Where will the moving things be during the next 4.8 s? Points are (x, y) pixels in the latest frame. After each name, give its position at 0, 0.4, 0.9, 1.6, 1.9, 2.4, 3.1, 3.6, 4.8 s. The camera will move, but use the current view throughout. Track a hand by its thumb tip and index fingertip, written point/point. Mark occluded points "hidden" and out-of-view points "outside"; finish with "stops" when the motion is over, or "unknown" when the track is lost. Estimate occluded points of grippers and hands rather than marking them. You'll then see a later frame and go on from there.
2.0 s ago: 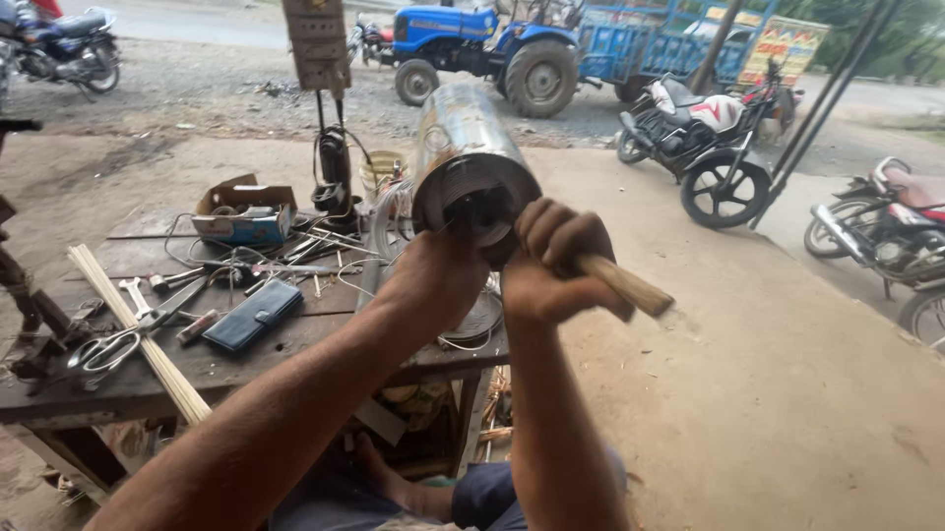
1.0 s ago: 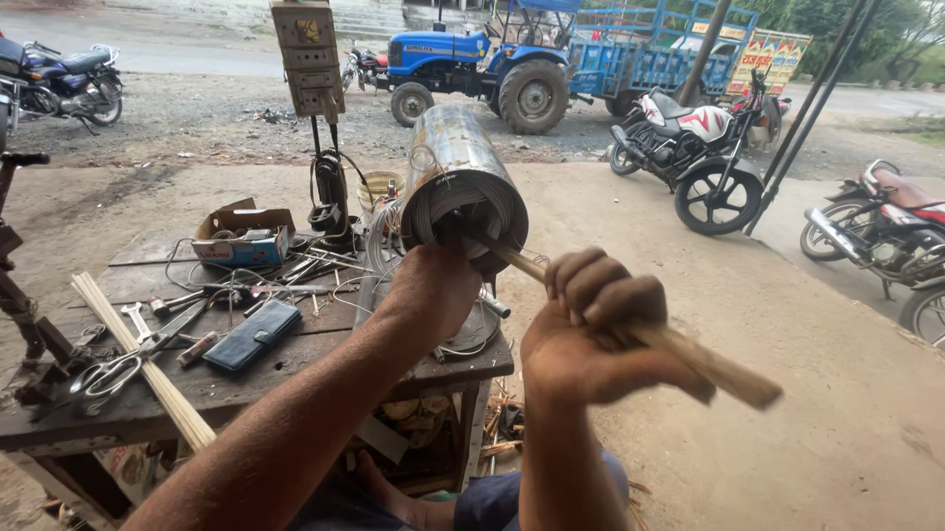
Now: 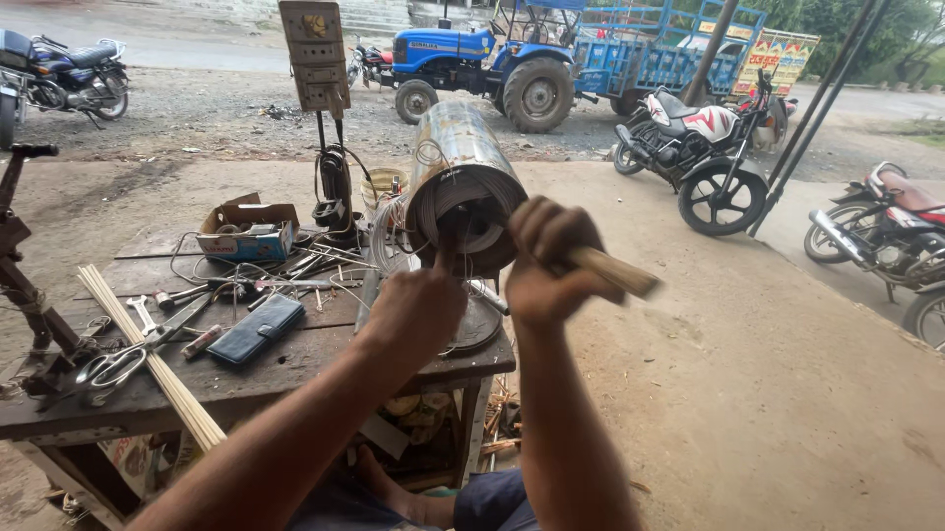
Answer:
long tapered wooden stick: (573, 255) (592, 298) (610, 300) (623, 286) (678, 239) (657, 329) (625, 313) (613, 297) (575, 251)
left hand: (445, 295)/(448, 265) (453, 336)/(439, 321) (463, 335)/(450, 311) (453, 296)/(479, 197) (465, 281)/(483, 198) (422, 279)/(421, 251) (502, 304)/(499, 285) (449, 300)/(446, 292) (427, 277)/(408, 266)
right hand: (622, 300)/(547, 253) (690, 386)/(579, 305) (713, 390)/(598, 311) (765, 348)/(618, 301) (794, 248)/(652, 253) (786, 428)/(635, 337) (741, 428)/(611, 321) (716, 399)/(594, 307) (647, 312)/(553, 259)

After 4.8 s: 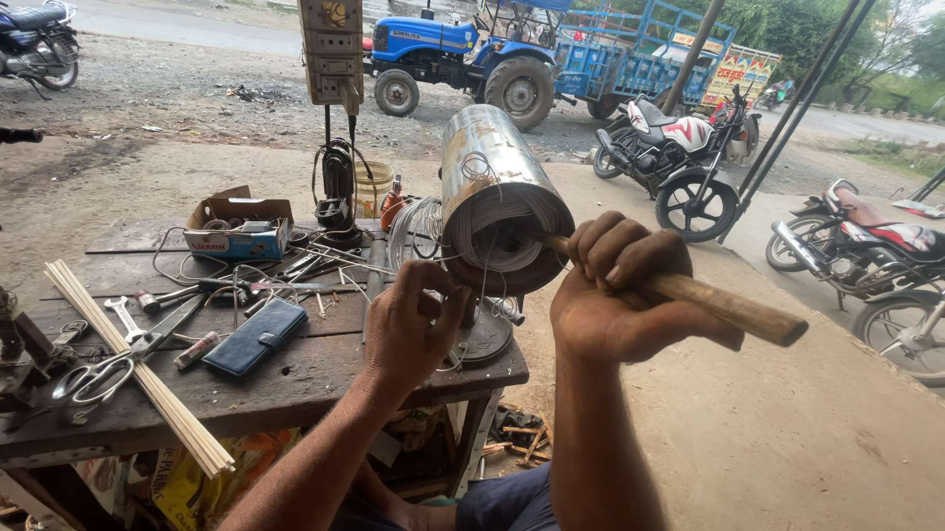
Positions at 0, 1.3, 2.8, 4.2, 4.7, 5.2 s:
long tapered wooden stick: (647, 280) (698, 393) (602, 259) (665, 268) (680, 286) (669, 294)
left hand: (463, 293)/(443, 280) (450, 321)/(452, 316) (467, 320)/(465, 303) (494, 328)/(480, 329) (490, 334)/(479, 332) (486, 339)/(482, 336)
right hand: (733, 351)/(618, 285) outside/(677, 421) (621, 296)/(566, 250) (785, 337)/(647, 274) (793, 364)/(654, 295) (794, 377)/(645, 300)

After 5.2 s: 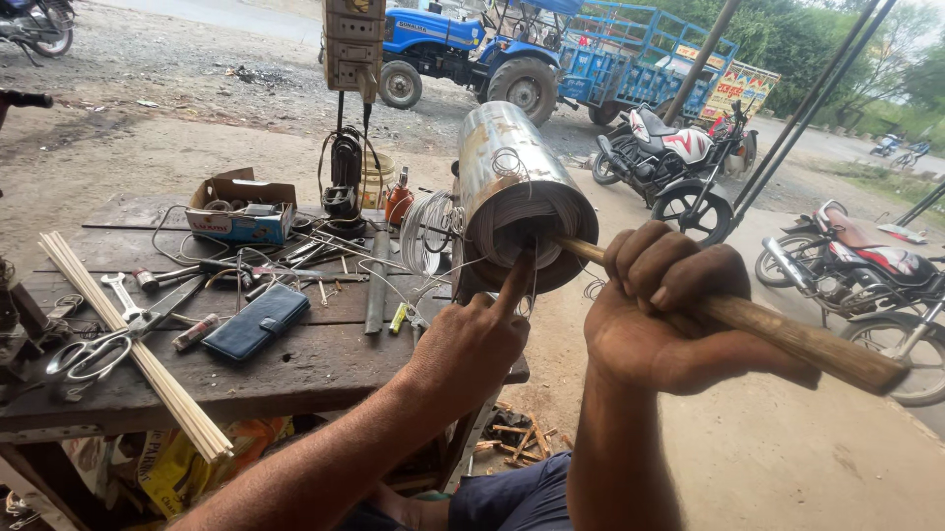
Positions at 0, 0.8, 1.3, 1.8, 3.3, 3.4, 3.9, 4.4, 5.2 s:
long tapered wooden stick: (691, 301) (717, 369) (729, 383) (743, 369) (710, 330) (700, 332) (605, 267) (694, 320) (697, 341)
left hand: (496, 336)/(492, 333) (471, 318)/(478, 313) (462, 323)/(469, 307) (475, 310)/(473, 295) (486, 328)/(477, 301) (492, 330)/(482, 304) (484, 323)/(488, 287) (482, 322)/(476, 302) (478, 334)/(461, 330)
right hand: (813, 388)/(665, 305) (863, 482)/(705, 394) (865, 510)/(714, 406) (891, 515)/(730, 415) (810, 425)/(681, 331) (798, 430)/(679, 335) (626, 304)/(571, 252) (791, 406)/(670, 329) (804, 431)/(672, 341)

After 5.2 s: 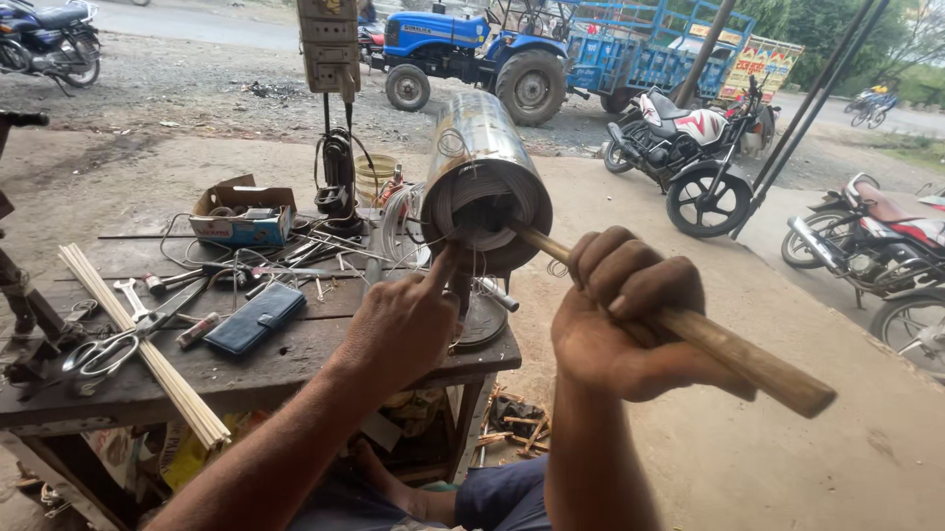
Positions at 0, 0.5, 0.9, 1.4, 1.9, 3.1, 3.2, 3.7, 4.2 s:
long tapered wooden stick: (647, 308) (687, 297) (668, 278) (665, 281) (633, 336) (599, 276) (597, 273) (577, 254) (634, 271)
left hand: (454, 319)/(438, 316) (468, 316)/(458, 302) (492, 335)/(488, 289) (503, 336)/(501, 296) (503, 340)/(504, 291) (499, 343)/(499, 290) (502, 339)/(500, 288) (497, 341)/(499, 288) (492, 326)/(482, 285)
right hand: (750, 391)/(625, 311) (819, 390)/(671, 306) (793, 358)/(645, 290) (784, 356)/(641, 290) (729, 424)/(609, 332) (673, 358)/(575, 277) (667, 349)/(571, 275) (632, 314)/(556, 257) (701, 328)/(612, 274)

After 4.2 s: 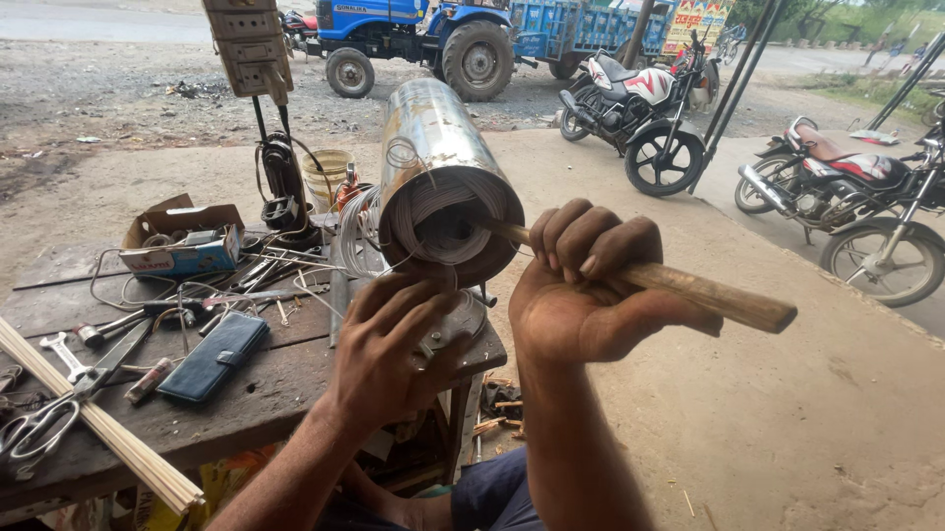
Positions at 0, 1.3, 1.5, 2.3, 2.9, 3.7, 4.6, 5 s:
long tapered wooden stick: (617, 270) (643, 285) (641, 280) (610, 284) (607, 264) (605, 262) (633, 254) (642, 301)
left hand: (470, 340)/(453, 296) (417, 303)/(417, 286) (413, 299)/(415, 280) (426, 297)/(423, 249) (422, 290)/(421, 269) (437, 266)/(427, 245) (418, 295)/(424, 251) (420, 316)/(432, 301)
right hand: (698, 328)/(594, 273) (754, 366)/(618, 295) (744, 352)/(616, 285) (723, 364)/(584, 295) (698, 325)/(582, 266) (680, 320)/(575, 263) (740, 317)/(609, 261) (759, 381)/(627, 315)

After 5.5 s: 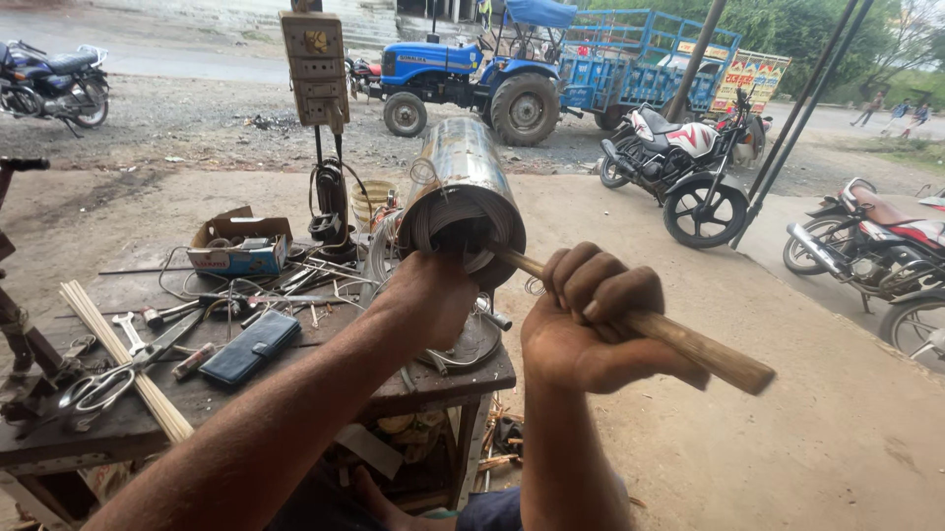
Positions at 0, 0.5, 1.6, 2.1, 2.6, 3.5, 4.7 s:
long tapered wooden stick: (617, 313) (572, 277) (612, 278) (601, 328) (681, 354) (706, 420) (560, 251)
left hand: (439, 324)/(439, 312) (439, 325)/(444, 312) (442, 351)/(434, 362) (438, 354)/(453, 339) (423, 349)/(435, 338) (447, 364)/(433, 297) (475, 308)/(476, 294)
right hand: (710, 396)/(599, 321) (630, 318)/(564, 272) (697, 341)/(588, 282) (679, 397)/(582, 331) (831, 466)/(669, 371) (784, 435)/(712, 433) (531, 212)/(535, 180)

